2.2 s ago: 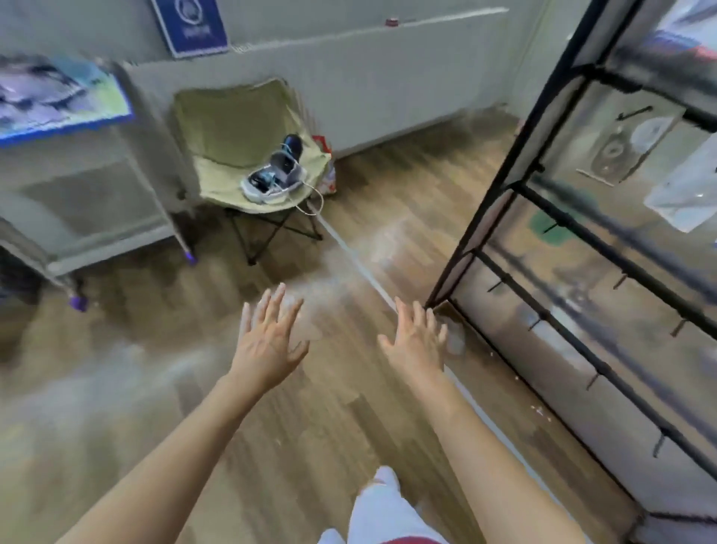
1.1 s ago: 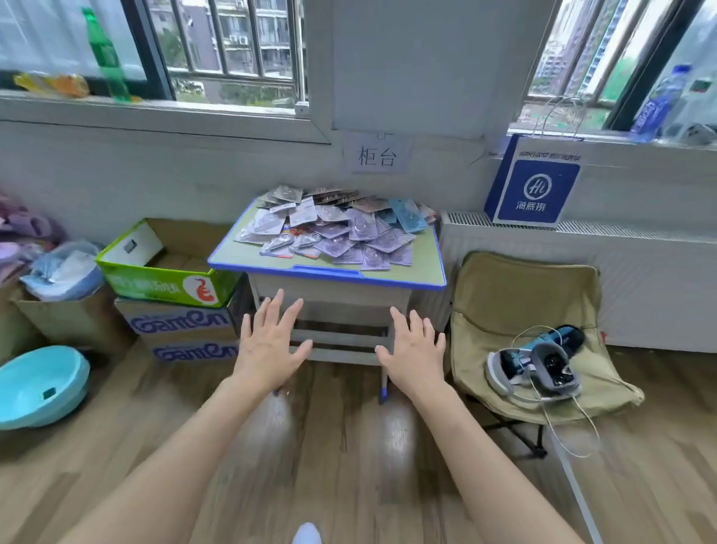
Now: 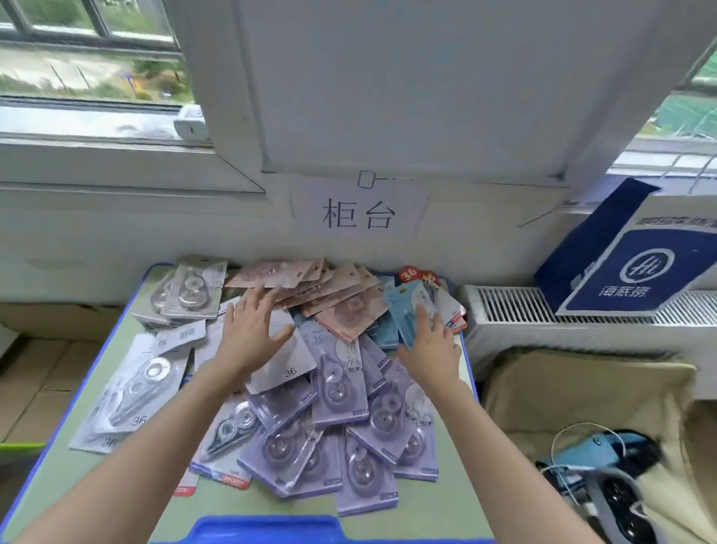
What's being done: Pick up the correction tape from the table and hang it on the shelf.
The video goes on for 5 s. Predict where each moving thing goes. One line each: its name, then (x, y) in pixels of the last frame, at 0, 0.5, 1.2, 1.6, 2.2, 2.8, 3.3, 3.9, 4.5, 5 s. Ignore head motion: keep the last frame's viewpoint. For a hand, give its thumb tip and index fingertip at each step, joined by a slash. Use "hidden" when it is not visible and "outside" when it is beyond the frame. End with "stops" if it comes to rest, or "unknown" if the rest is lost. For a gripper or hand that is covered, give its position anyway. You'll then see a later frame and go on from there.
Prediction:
blue correction tape pack: (411, 314) (412, 312) (420, 310) (404, 336) outside outside hidden hidden hidden hidden
peach correction tape pack: (269, 274) (275, 275) (284, 271) (268, 311) (226, 463) outside hidden hidden hidden hidden
left hand: (293, 321)/(278, 281) (299, 281)/(292, 258) (316, 288)/(308, 251) (312, 335)/(300, 280) (270, 542)/(265, 438) outside unknown
right hand: (398, 343)/(420, 304) (389, 329)/(411, 296) (399, 328)/(423, 294) (383, 353)/(410, 318) outside/(414, 503) outside unknown

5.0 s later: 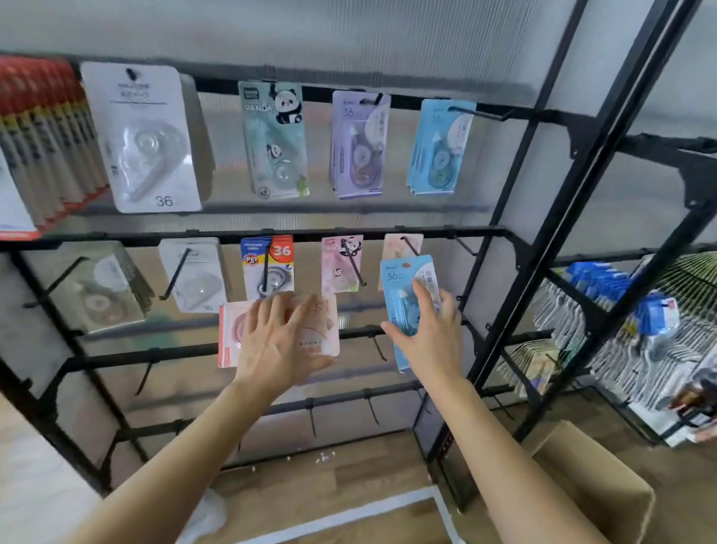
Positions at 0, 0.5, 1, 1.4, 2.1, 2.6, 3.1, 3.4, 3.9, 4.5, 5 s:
blue correction tape pack: (412, 308) (490, 200) (510, 164) (478, 155) (456, 146) stops
peach correction tape pack: (279, 330) (335, 256) (374, 234) (381, 226) (371, 221) (404, 239) (453, 262) (458, 247) (457, 281) (435, 290) (414, 269)
left hand: (331, 367)/(308, 299) (381, 291)/(358, 226) (413, 266)/(386, 206) (419, 257)/(391, 201) (408, 249)/(378, 195) (436, 274)/(412, 216) (416, 287)/(417, 282) (431, 276)/(432, 270) (403, 286)/(392, 257) (387, 269)/(378, 241) (377, 275)/(375, 250)
right hand: (383, 321)/(416, 280) (450, 213)/(498, 169) (470, 180)/(515, 134) (443, 169)/(478, 129) (427, 169)/(457, 125) (430, 256)/(426, 260) (476, 232)/(464, 233) (471, 250)/(472, 236) (450, 306)/(448, 296) (435, 309)/(428, 301) (416, 286)/(412, 282)

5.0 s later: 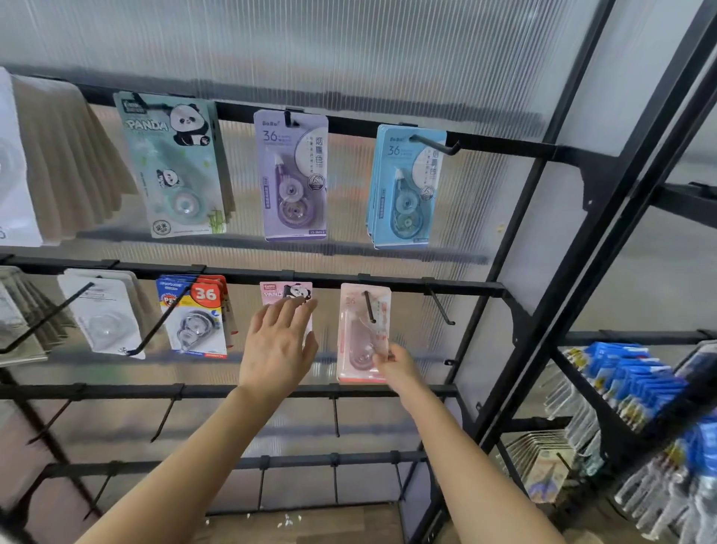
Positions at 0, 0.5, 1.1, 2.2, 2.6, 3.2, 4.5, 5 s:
peach correction tape pack: (364, 334) (366, 321) (365, 315) stops
left hand: (306, 341)/(306, 309) (310, 328)/(305, 301) (242, 476)/(236, 410) unknown
right hand: (372, 353)/(370, 347) (368, 340)/(382, 333) (307, 463)/(325, 403) unknown

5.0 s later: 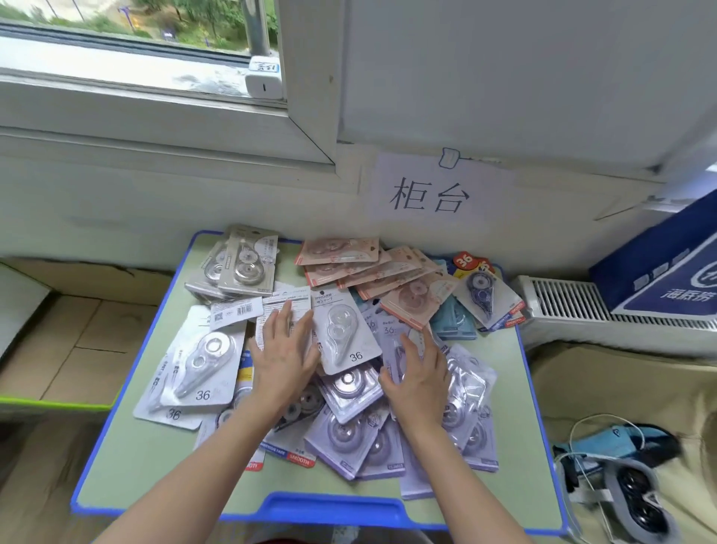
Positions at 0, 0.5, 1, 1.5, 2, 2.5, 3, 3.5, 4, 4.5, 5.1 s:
purple correction tape pack: (406, 359) (430, 426) outside outside hidden hidden hidden hidden hidden hidden hidden
pink panda correction tape pack: (282, 331) (287, 403) outside outside hidden hidden hidden hidden hidden hidden hidden
left hand: (314, 340)/(308, 307) (322, 417)/(316, 370) outside outside unknown
right hand: (383, 364)/(404, 331) (403, 430)/(426, 391) outside outside unknown

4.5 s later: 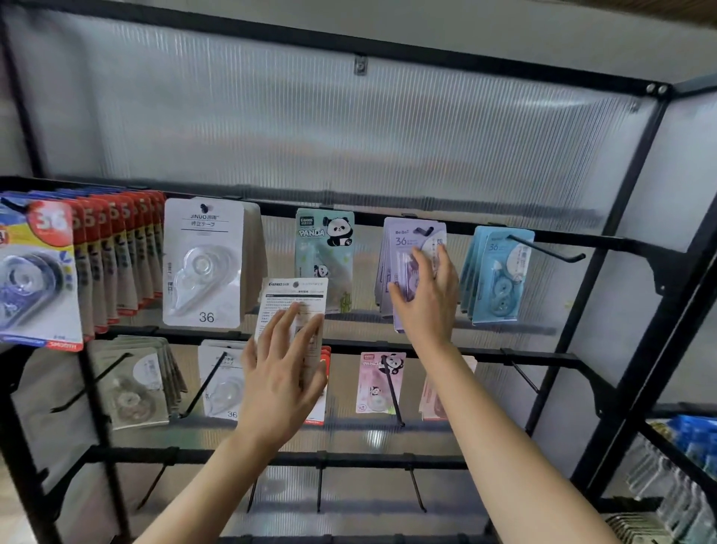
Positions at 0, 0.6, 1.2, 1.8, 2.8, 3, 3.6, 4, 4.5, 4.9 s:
pink panda correction tape pack: (289, 337) (307, 342) (333, 350) (339, 347) (445, 428) (464, 458) (408, 486) (394, 425) (385, 390) (383, 386)
left hand: (324, 362)/(318, 319) (337, 372)/(338, 324) (367, 395)/(337, 324) (351, 397)/(354, 340) (354, 426)/(338, 377) (361, 436)/(341, 386) (332, 421)/(323, 373) (337, 392)/(333, 352) (335, 387)/(327, 349) (333, 394)/(327, 358)
right hand: (391, 282)/(412, 253) (377, 331)/(392, 293) (356, 347)/(338, 350) (374, 344)/(371, 327) (442, 433)/(448, 406) (458, 460)/(469, 440) (401, 478)/(410, 469) (387, 425)/(393, 415) (380, 392)/(392, 396) (388, 414)/(408, 401)

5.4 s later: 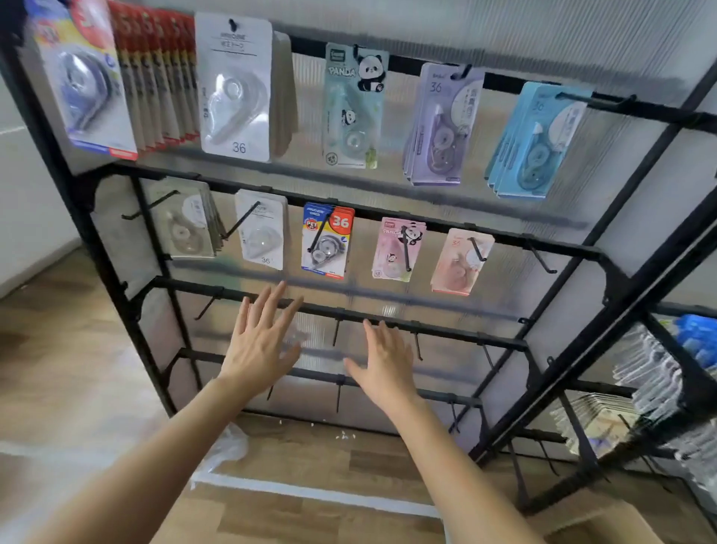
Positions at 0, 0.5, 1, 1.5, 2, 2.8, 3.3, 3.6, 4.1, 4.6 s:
left hand: (298, 341)/(298, 292) outside unknown
right hand: (345, 353)/(367, 316) outside/(11, 503) unknown

